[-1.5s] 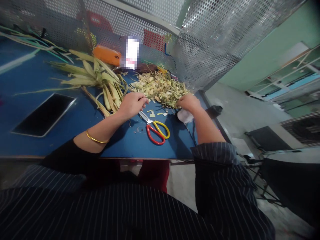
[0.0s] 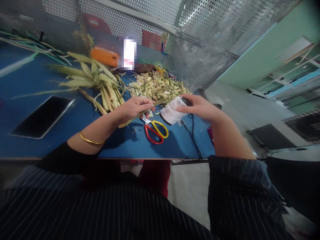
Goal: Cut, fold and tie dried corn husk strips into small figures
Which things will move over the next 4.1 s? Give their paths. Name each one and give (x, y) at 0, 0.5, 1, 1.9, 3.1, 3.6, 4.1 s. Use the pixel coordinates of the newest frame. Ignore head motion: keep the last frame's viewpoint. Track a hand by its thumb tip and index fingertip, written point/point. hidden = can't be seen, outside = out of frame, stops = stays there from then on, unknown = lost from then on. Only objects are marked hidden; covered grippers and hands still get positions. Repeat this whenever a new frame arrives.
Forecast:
small bundle of corn husk strips: (138, 115) (146, 110) (152, 106) (141, 97) (141, 97) (139, 96) (138, 94)
spool of white thread: (174, 111) (166, 111) (169, 110) (179, 117) (187, 132) (197, 125) (199, 120)
left hand: (154, 106)/(153, 112) (154, 107)/(155, 112) (154, 114)/(154, 112) (143, 102)/(141, 105) (141, 100)/(138, 105) (139, 99)/(137, 103) (138, 98)/(137, 102)
right hand: (176, 109)/(175, 104) (171, 107)/(169, 104) (173, 107)/(171, 102) (184, 125)/(180, 108) (183, 131)/(187, 120) (199, 126)/(195, 117) (199, 123)/(200, 111)

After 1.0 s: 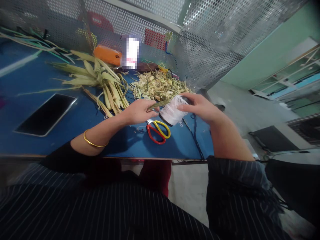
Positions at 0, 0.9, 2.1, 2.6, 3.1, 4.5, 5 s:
small bundle of corn husk strips: (155, 106) (144, 96) (144, 96) (142, 95) (141, 93) (138, 91) (139, 92)
spool of white thread: (174, 111) (183, 117) (191, 132) (201, 125) (202, 121) (206, 119) (206, 119)
red and yellow handled scissors: (154, 127) (154, 127) (154, 127) (154, 127) (154, 127) (178, 137) (188, 137)
left hand: (157, 114)/(157, 112) (146, 101)/(144, 105) (144, 100)/(141, 104) (142, 99)/(140, 102) (141, 97)/(139, 101) (138, 97)/(136, 100) (139, 97)/(137, 101)
right hand: (176, 108)/(174, 102) (188, 125)/(184, 108) (186, 131)/(190, 120) (202, 127)/(198, 117) (202, 124)/(203, 111) (174, 141)/(170, 136) (188, 128)/(180, 135)

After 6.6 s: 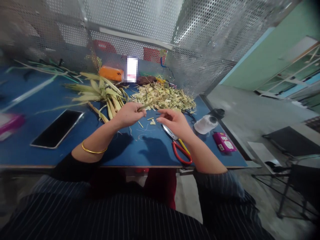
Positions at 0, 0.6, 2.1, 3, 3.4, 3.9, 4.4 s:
small bundle of corn husk strips: (141, 108) (147, 117) (143, 110) (147, 111) (149, 111) stops
left hand: (143, 114)/(144, 117) (150, 120)/(148, 124) (145, 114)/(145, 117) unknown
right hand: (157, 119)/(157, 115) (151, 113)/(152, 115) (154, 109)/(152, 113) (162, 106)/(158, 105) (153, 110)/(153, 110) (154, 111)/(155, 113) (155, 109)/(156, 112)

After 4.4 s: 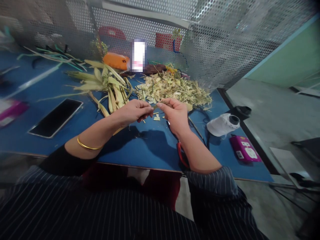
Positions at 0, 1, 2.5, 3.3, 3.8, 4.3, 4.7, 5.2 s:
small bundle of corn husk strips: (151, 107) (134, 125) (152, 102) (157, 119) (154, 102) (118, 110) (161, 120) (149, 104)
left hand: (155, 110)/(151, 118) (157, 112)/(154, 117) (149, 105)/(150, 111) (148, 118)/(149, 124) (151, 103)/(151, 108) (150, 106)/(150, 108) (152, 119)/(153, 122) (150, 106)/(152, 108)
right hand: (158, 102)/(160, 105) (156, 110)/(158, 109) (158, 110)/(161, 115) (158, 106)/(163, 114) (162, 102)/(163, 110) (153, 112)/(155, 120) (162, 102)/(166, 111) (158, 105)/(159, 112)

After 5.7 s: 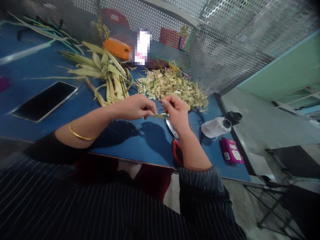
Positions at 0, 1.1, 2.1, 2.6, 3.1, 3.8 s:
small bundle of corn husk strips: (157, 115) (131, 121) (146, 125) (145, 130) (145, 133) (146, 133)
left hand: (151, 113)/(152, 117) (153, 106)/(153, 107) (154, 103)/(151, 104) (154, 109)/(151, 106) (152, 112)/(153, 113) (153, 110)/(152, 112)
right hand: (162, 101)/(162, 106) (156, 103)/(155, 109) (154, 103)/(158, 112) (158, 101)/(162, 107) (157, 104)/(160, 109) (155, 110)/(156, 113)

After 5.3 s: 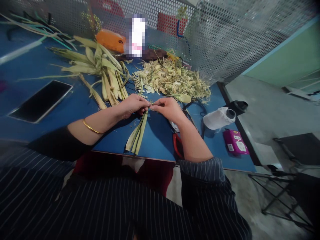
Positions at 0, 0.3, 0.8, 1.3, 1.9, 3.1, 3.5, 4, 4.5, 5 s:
small bundle of corn husk strips: (141, 129) (140, 128) (140, 128) (140, 128) (139, 128) (138, 129) (140, 129) (138, 127) (134, 127) (139, 125)
left hand: (152, 106)/(150, 109) (151, 106)/(150, 108) (151, 106)/(150, 108) (151, 105)/(150, 108) (151, 108)/(150, 106) (147, 104)/(143, 107) (149, 103)/(148, 105) (145, 100)/(144, 101) (141, 98)/(140, 99) (148, 99)/(147, 100)
right hand: (152, 106)/(154, 109) (153, 106)/(155, 110) (154, 104)/(155, 108) (155, 105)/(156, 108) (154, 110)/(154, 111) (154, 108)/(148, 105) (151, 108)/(149, 108) (156, 107)/(154, 109) (148, 108)/(149, 109) (150, 104)/(153, 106)

